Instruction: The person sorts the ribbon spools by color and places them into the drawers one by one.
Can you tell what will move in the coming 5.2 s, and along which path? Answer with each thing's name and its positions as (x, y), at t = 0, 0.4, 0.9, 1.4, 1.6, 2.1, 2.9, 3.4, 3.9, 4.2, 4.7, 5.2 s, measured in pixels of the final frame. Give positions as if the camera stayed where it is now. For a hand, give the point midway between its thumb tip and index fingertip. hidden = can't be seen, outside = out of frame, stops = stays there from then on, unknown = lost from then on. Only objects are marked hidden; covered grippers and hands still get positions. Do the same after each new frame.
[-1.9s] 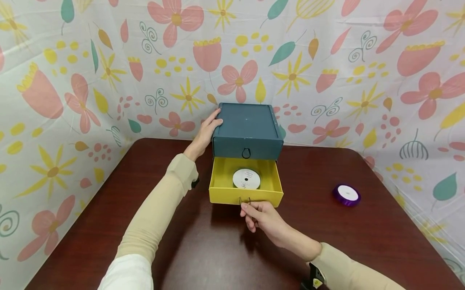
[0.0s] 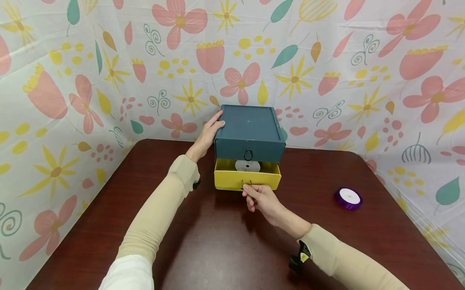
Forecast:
yellow drawer with black loop handle: hidden (240, 186) (240, 186) (240, 186) (240, 186) (240, 186) (245, 184) (244, 186) (244, 190) (244, 194) (243, 199) (244, 203)
right hand: (251, 192) (251, 188) (250, 182) (248, 177) (249, 175) (254, 187) (249, 192) (249, 196) (248, 206) (248, 214) (248, 223) (248, 232)

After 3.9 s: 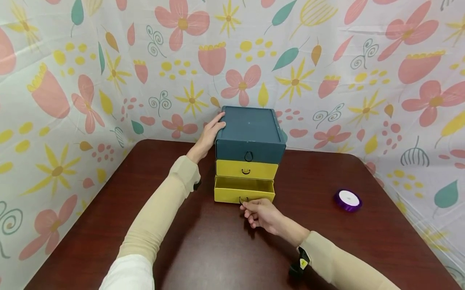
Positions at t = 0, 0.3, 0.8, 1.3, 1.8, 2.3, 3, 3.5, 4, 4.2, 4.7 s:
yellow drawer with black loop handle: (244, 191) (244, 195) (244, 200) (244, 204) stops
purple ribbon spool: (349, 201) (349, 201) (349, 201) (349, 201) (349, 201) (349, 201) (349, 201) (348, 200) (346, 199) (345, 199) (335, 197)
right hand: (248, 207) (248, 215) (248, 224) (248, 233) (256, 235) (301, 185) (342, 180) (345, 194) (348, 196) (347, 196) (337, 194)

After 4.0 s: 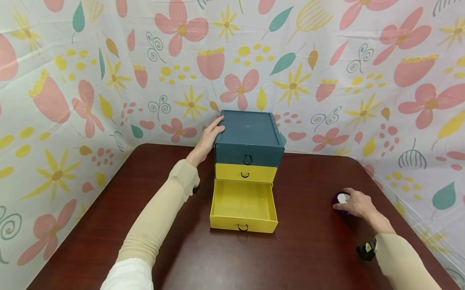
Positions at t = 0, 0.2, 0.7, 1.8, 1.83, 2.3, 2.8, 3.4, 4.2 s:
purple ribbon spool: (344, 201) (343, 201) (334, 199) (301, 191) (301, 191) (288, 190) (270, 194) (251, 200) (247, 206)
right hand: (347, 198) (346, 198) (335, 196) (302, 188) (301, 188) (288, 189) (270, 194) (252, 200) (255, 242)

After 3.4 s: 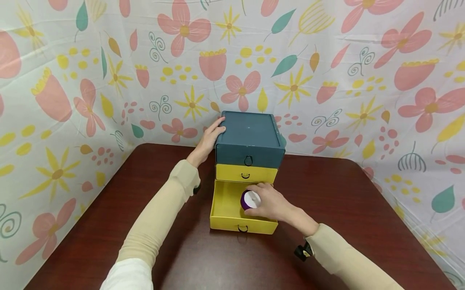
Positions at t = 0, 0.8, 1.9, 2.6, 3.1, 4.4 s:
yellow drawer with black loop handle: (243, 208) (243, 208) (244, 208) (245, 205) (245, 202) (245, 192)
purple ribbon spool: (251, 201) (248, 207) (248, 207) (249, 200) (248, 195) (247, 185)
right hand: (253, 201) (256, 243) (248, 236) (249, 227) (248, 219) (247, 201)

